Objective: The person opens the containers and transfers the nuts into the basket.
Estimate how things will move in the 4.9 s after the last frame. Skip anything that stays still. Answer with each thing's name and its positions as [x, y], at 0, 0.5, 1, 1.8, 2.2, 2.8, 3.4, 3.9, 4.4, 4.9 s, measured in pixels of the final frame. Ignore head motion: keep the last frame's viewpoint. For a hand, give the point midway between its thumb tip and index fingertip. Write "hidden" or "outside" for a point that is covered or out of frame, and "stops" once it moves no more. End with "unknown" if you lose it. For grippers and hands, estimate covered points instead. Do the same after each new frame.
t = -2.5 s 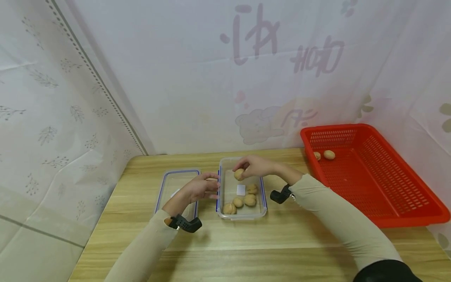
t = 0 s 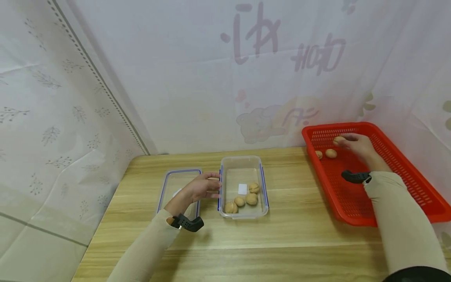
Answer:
light brown walnut: [339, 141] [343, 148] [345, 153] [344, 153] stops
right hand: [335, 137] [341, 145] [342, 151] [345, 148] [350, 138] [335, 133] [312, 142] [289, 150] [263, 162] [243, 170]

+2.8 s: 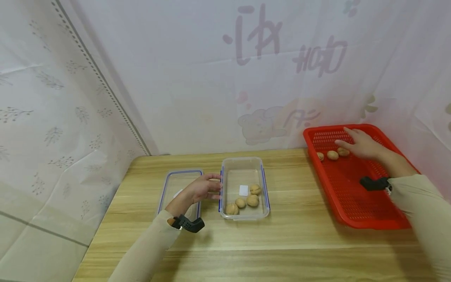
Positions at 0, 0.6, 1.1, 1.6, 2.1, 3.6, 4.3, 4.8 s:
right hand: [337, 135] [314, 143] [290, 151] [265, 164] [244, 171] [225, 207] [227, 213] [225, 213]

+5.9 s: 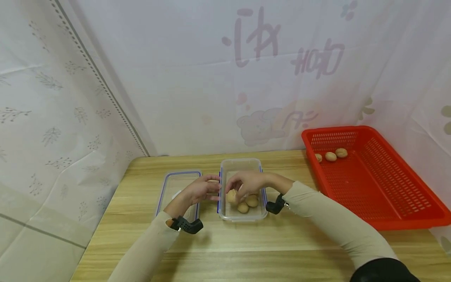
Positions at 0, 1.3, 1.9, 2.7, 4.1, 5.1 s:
large light brown walnut: [233, 197] [266, 159] [296, 148] [324, 146] [323, 164] [321, 165]
right hand: [225, 199] [260, 160] [291, 148] [321, 146] [319, 165] [318, 166]

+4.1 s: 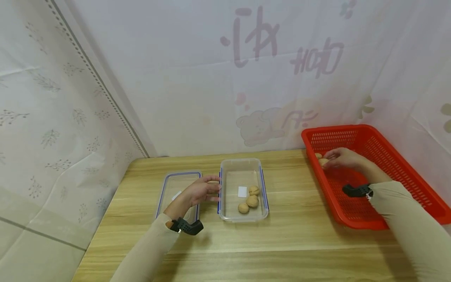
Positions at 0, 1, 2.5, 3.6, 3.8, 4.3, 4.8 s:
right hand: [319, 164] [318, 165] [318, 152] [284, 166] [277, 168] [257, 173] [245, 178]

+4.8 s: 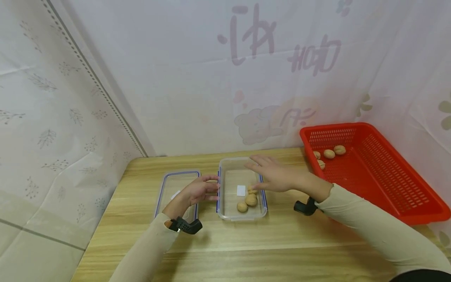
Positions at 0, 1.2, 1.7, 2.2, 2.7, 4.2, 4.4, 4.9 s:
small light brown walnut: [242, 207] [242, 207] [242, 207] [242, 207] [242, 207] [236, 198] [235, 195] [237, 186]
right hand: [243, 177] [230, 190] [230, 198] [235, 205] [237, 209] [228, 201] [228, 198] [229, 188]

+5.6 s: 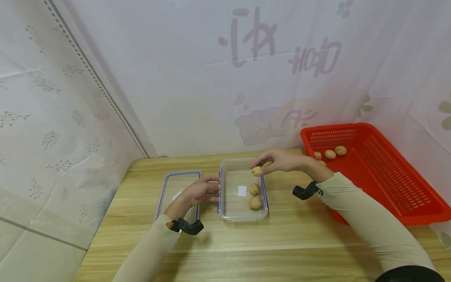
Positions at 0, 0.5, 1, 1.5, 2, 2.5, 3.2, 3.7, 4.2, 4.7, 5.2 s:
small light brown walnut: [257, 171] [275, 163] [296, 159] [316, 154] [329, 155] [336, 160] [335, 166] stops
right hand: [249, 172] [268, 164] [289, 159] [310, 154] [323, 155] [329, 159] [328, 164] [327, 163] [333, 155] [337, 149] [330, 149]

